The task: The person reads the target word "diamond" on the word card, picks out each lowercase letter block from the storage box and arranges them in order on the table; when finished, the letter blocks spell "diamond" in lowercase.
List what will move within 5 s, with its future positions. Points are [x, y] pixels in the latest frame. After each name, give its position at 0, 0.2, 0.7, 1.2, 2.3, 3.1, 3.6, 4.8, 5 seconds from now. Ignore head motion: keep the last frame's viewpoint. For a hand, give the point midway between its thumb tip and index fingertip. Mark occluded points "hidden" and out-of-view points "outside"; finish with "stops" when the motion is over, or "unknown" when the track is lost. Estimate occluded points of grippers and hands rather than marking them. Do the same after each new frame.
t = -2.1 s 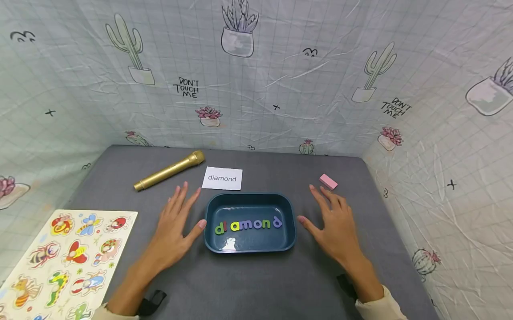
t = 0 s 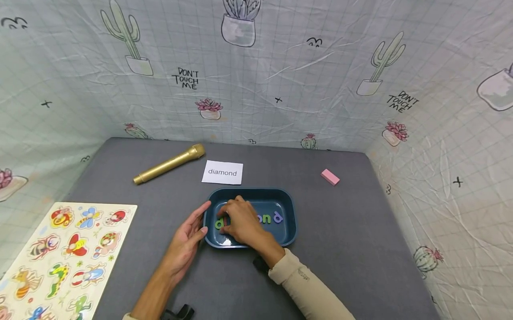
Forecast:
green letter d block: [219, 224] [219, 224] [220, 221] [235, 214] [296, 206] [302, 214] [301, 215] hidden hidden
right hand: [216, 225] [216, 225] [217, 222] [232, 216] [294, 208] [302, 215] [300, 216] [272, 210] [257, 216]

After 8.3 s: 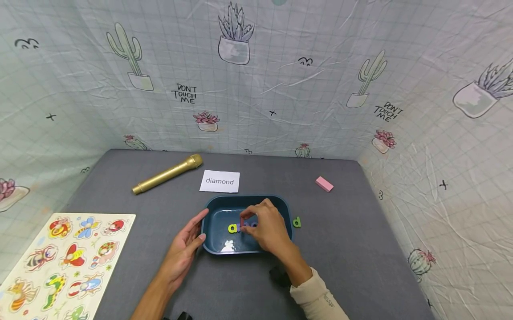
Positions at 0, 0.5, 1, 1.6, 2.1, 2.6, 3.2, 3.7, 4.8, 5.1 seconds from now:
red letter i block: [241, 223] [264, 218] [285, 216] [303, 218] [303, 222] [303, 222] hidden hidden [304, 222] [304, 222]
right hand: [238, 223] [261, 218] [282, 217] [302, 220] [304, 224] [303, 223] [303, 217] [286, 214] [236, 226] [230, 227]

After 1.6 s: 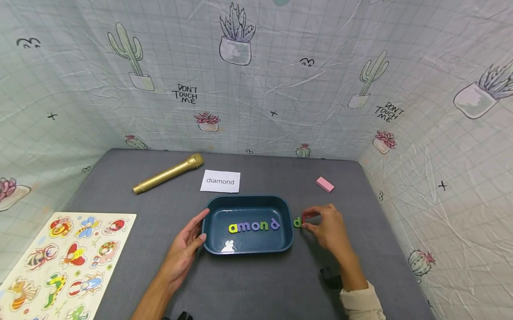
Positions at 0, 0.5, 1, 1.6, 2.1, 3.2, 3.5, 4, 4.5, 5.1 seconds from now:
right hand: [302, 220] [304, 224] [304, 224] [303, 217] [286, 214] [236, 226] [230, 227] stops

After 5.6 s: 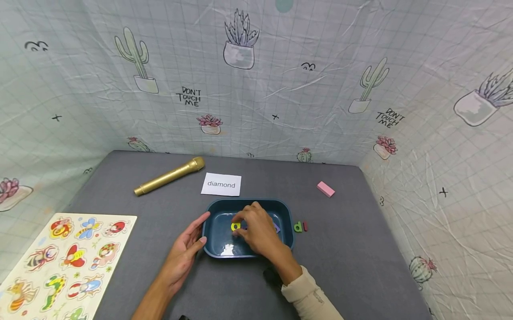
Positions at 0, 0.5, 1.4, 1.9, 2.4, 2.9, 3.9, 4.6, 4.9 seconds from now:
yellow letter a block: [236, 227] [246, 223] [272, 219] [289, 218] [305, 222] [312, 225] stops
right hand: [230, 229] [240, 226] [268, 220] [285, 221] [302, 224] [310, 227] [312, 227] [291, 216] [276, 219]

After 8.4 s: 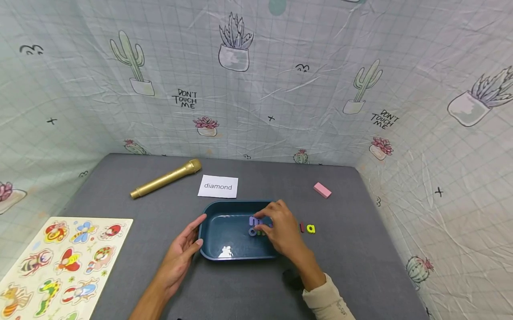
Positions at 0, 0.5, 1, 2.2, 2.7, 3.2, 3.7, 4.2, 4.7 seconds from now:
purple letter m block: [255, 221] [274, 218] [291, 220] [323, 228] stops
right hand: [253, 224] [272, 220] [290, 223] [322, 230] [324, 231] [311, 218] [276, 222] [255, 229] [245, 230]

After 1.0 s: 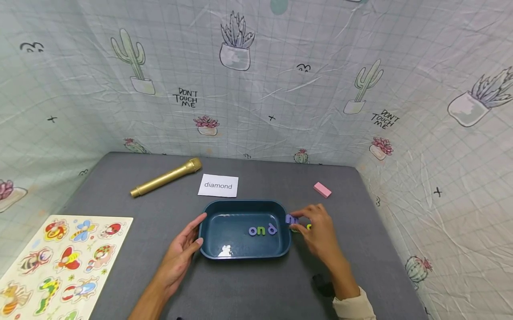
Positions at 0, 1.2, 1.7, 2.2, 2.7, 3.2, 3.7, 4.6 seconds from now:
purple letter m block: [292, 220] [323, 227] stops
right hand: [290, 222] [322, 229] [324, 231] [311, 217] [277, 221] [255, 228] [245, 229] [248, 234]

